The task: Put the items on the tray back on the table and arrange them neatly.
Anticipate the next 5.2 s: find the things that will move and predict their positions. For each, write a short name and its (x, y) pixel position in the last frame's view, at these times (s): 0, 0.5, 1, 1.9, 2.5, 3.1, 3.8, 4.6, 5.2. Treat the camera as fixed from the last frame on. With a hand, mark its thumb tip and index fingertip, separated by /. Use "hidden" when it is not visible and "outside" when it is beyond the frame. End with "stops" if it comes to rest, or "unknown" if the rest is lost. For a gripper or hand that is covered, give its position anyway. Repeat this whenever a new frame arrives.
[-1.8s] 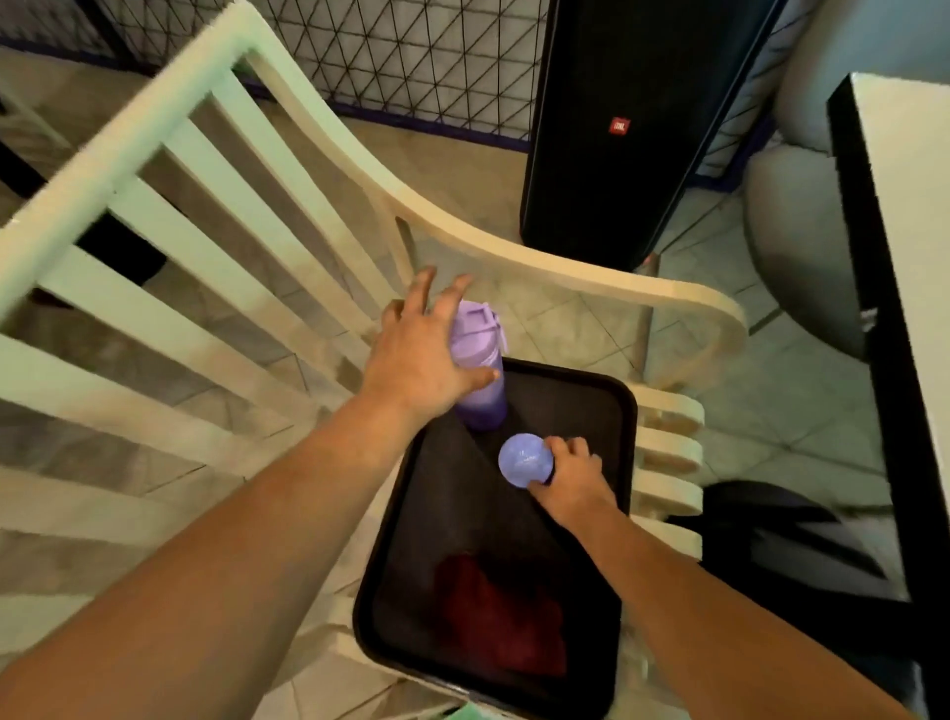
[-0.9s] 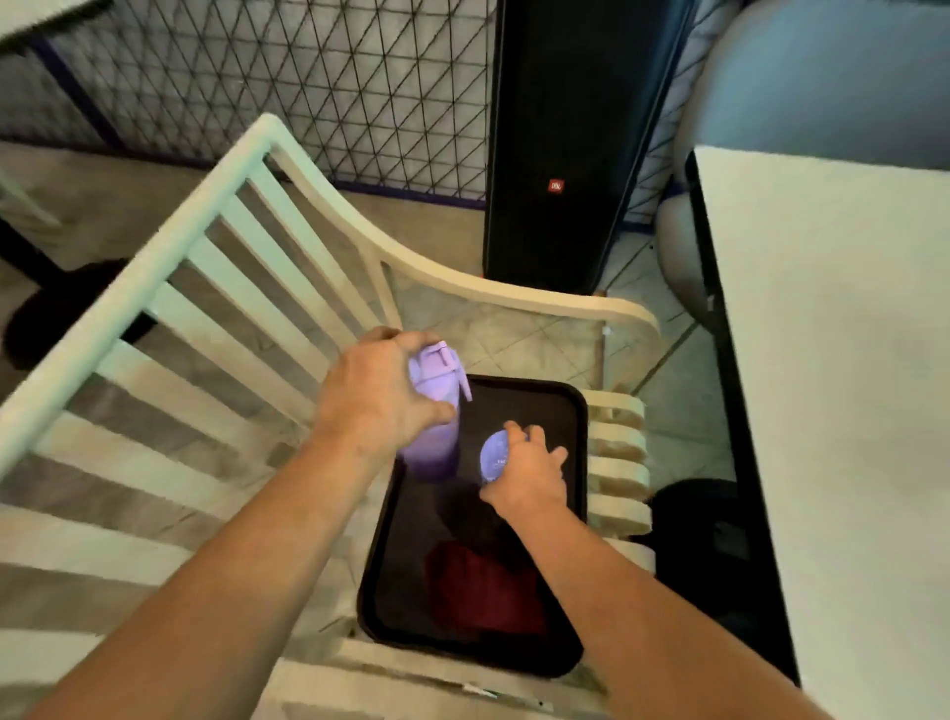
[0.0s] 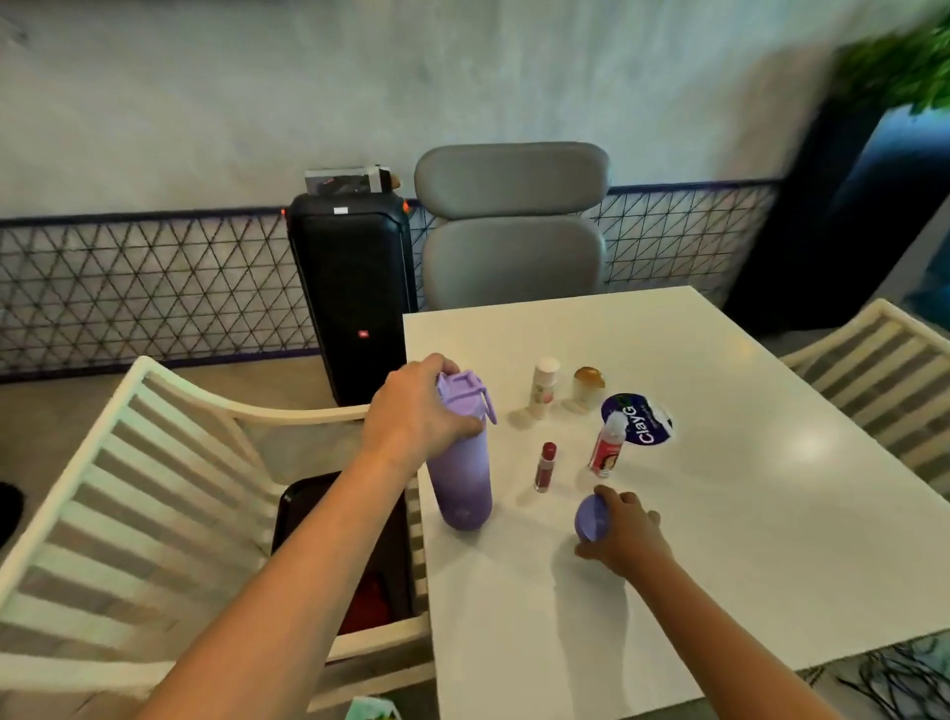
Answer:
purple water bottle: (460, 454) (514, 420) (514, 425) (500, 427) (472, 319) (472, 289) (460, 284) stops
round blue powder jar: (594, 520) (629, 495) (634, 487) (639, 493) stops
white roll-on bottle: (543, 384) (543, 384) (543, 384) (543, 384) (543, 384) (543, 384) (543, 384) (540, 381) (538, 322)
left hand: (486, 420)/(462, 372) (532, 394)/(504, 355) (538, 399)/(501, 340) (524, 431)/(490, 376) (491, 312)/(456, 278) (486, 282)/(463, 256) (474, 276)/(450, 254) (547, 412)/(531, 385) (509, 348)/(499, 333)
right hand: (572, 545)/(598, 485) (620, 510)/(646, 460) (625, 487)/(655, 449) (512, 413)/(507, 357) (479, 296)/(482, 253) (478, 267)/(483, 238) (470, 259)/(471, 229) (533, 375)/(526, 356) (534, 319)/(535, 300)

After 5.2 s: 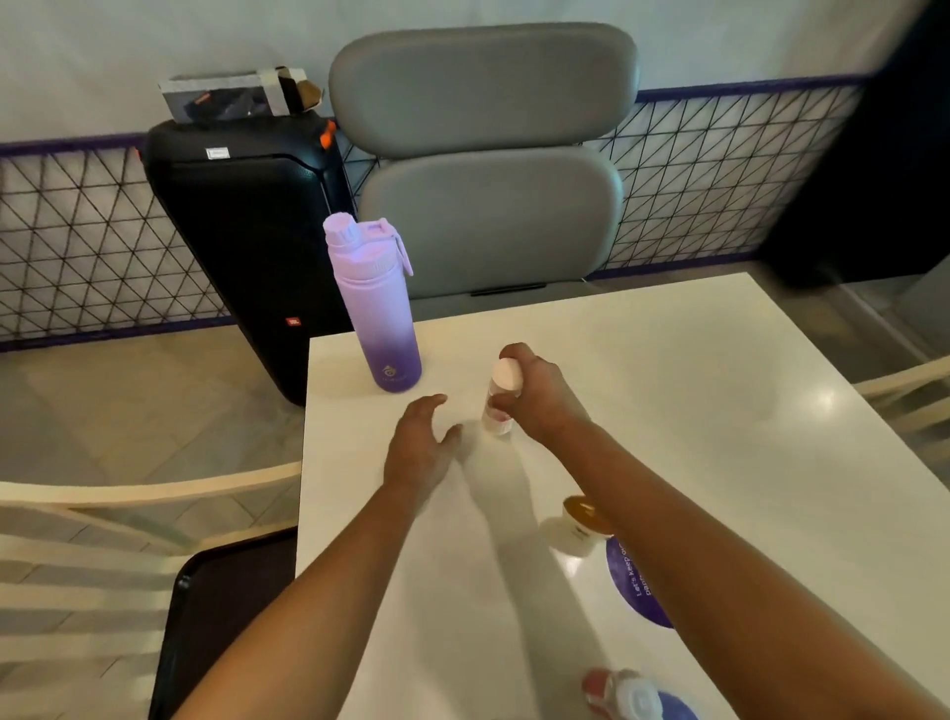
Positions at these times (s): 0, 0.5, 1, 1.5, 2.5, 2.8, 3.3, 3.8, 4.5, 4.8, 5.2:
round blue powder jar: (675, 708) (675, 708) (675, 708) (675, 708) (675, 708) (675, 708) (675, 708) (675, 708) (675, 708) outside (643, 719)
white roll-on bottle: (503, 395) (476, 336) (477, 325) (464, 325) (462, 329) stops
clear bottle with pink label: (620, 695) (620, 695) (620, 695) (620, 695) (620, 695) (620, 695) (620, 695) (620, 695) (620, 695) (614, 670) (614, 673)
left hand: (458, 427)/(444, 396) (404, 416)/(387, 398) (406, 417)/(387, 399) (407, 415)/(388, 399) (407, 416)/(387, 399) (408, 414)/(387, 398) (411, 475)/(410, 451) (505, 601)/(511, 572) outside/(649, 651) outside/(652, 653) (649, 715)/(650, 667)
right hand: (494, 400)/(498, 359) (460, 337)/(474, 303) (465, 362)/(477, 337) (456, 363)/(470, 334) (459, 362)/(473, 333) (458, 364)/(475, 327) (528, 417)/(535, 394) (663, 604)/(665, 552) outside/(665, 673) outside/(658, 662) outside/(652, 668)

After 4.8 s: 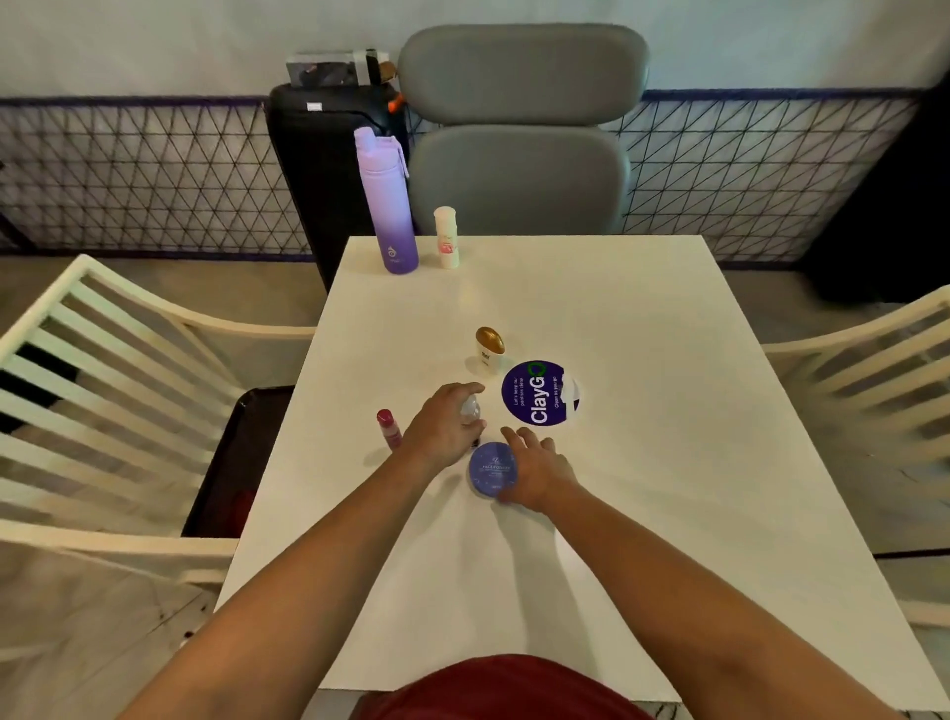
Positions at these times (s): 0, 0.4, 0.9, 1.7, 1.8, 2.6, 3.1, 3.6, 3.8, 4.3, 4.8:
round blue powder jar: (494, 469) (492, 469) (533, 449) (585, 333) (582, 327) (578, 313) stops
clear bottle with pink label: (471, 417) (473, 424) (491, 406) (533, 277) (522, 274) (513, 283) (505, 264) (487, 238) stops
left hand: (483, 420)/(482, 386) (471, 417)/(482, 398) (501, 384)/(507, 364) (539, 252)/(538, 238) (530, 250)/(530, 238) (464, 292)/(448, 277) (450, 308)/(437, 300) stops
right hand: (496, 498)/(505, 428) (492, 497)/(504, 437) (524, 473)/(552, 419) (575, 348)/(601, 306) (575, 341)/(598, 301) (521, 300)/(534, 273) (498, 279)/(504, 276) (486, 258)/(489, 248) stops

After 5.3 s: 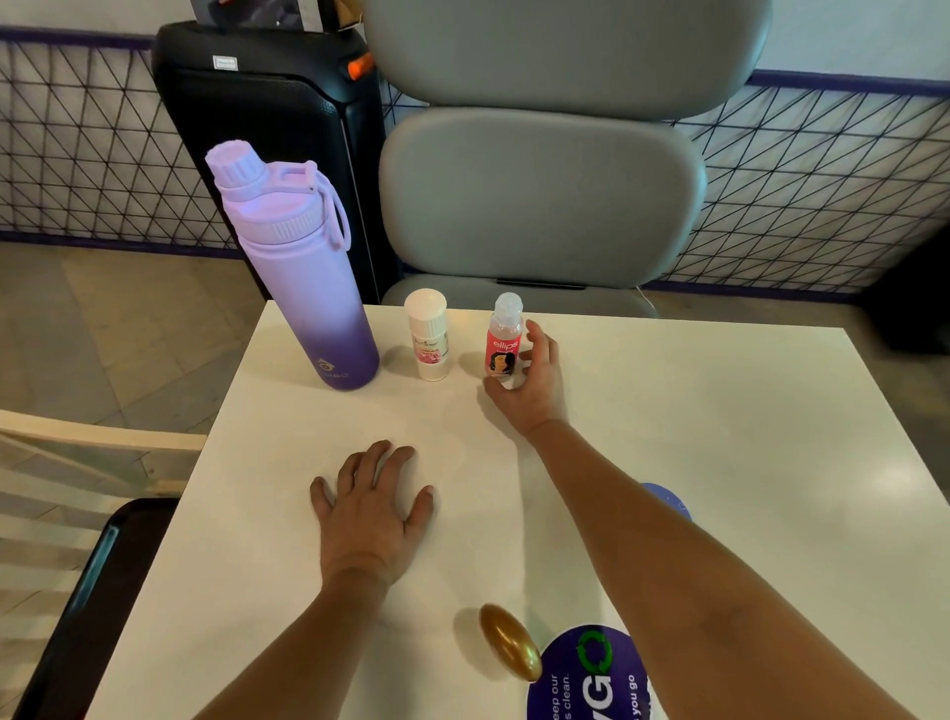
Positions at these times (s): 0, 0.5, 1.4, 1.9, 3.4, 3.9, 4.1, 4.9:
round blue powder jar: (668, 500) (639, 510) (565, 362) (567, 364) (573, 369) stops
white bottle with gold cap: (509, 641) (509, 641) (509, 641) (509, 641) (656, 387) (652, 359) stops
right hand: (491, 377)/(527, 330) (627, 509)/(629, 479) (556, 378)/(564, 355) (565, 380)/(570, 356) (662, 412)/(666, 380) (648, 382)/(660, 372) (653, 375)/(665, 365) (639, 544)/(648, 500)

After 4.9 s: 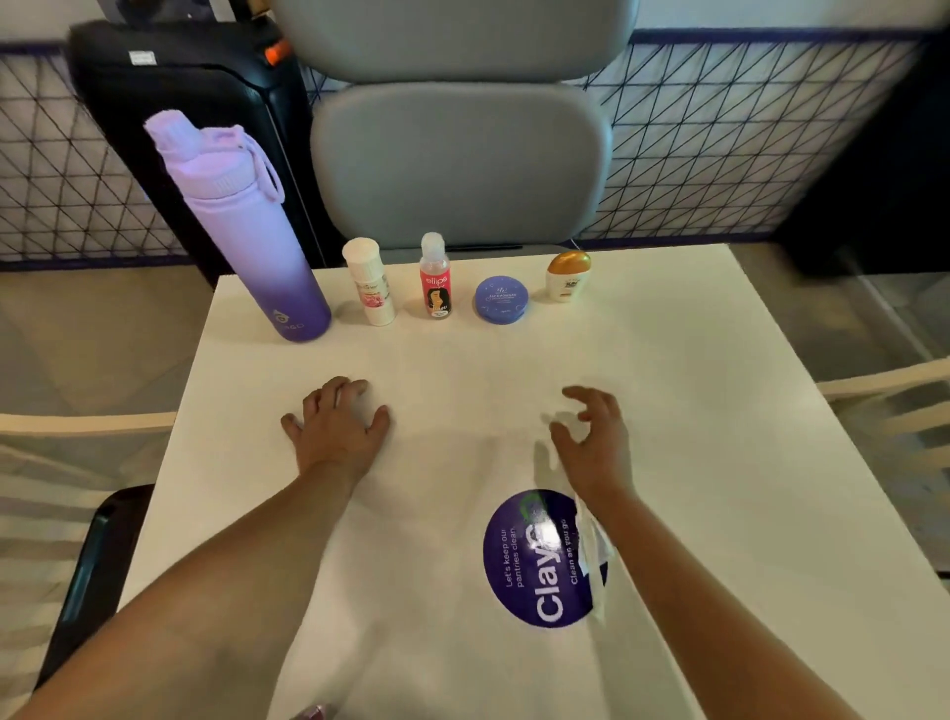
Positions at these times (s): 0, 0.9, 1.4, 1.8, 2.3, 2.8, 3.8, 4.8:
small red-capped bottle: (312, 713) outside (492, 578) (689, 443) (691, 350) (641, 267) stops
left hand: (382, 411)/(365, 389) outside (487, 599)/(500, 559) (587, 432)/(586, 417) (579, 395)/(566, 380) stops
right hand: (558, 423)/(562, 388) outside (513, 639)/(492, 592) (698, 475)/(686, 445) (701, 370)/(688, 347) (652, 282)/(643, 262) (641, 284)/(639, 271) (641, 287)/(639, 270)

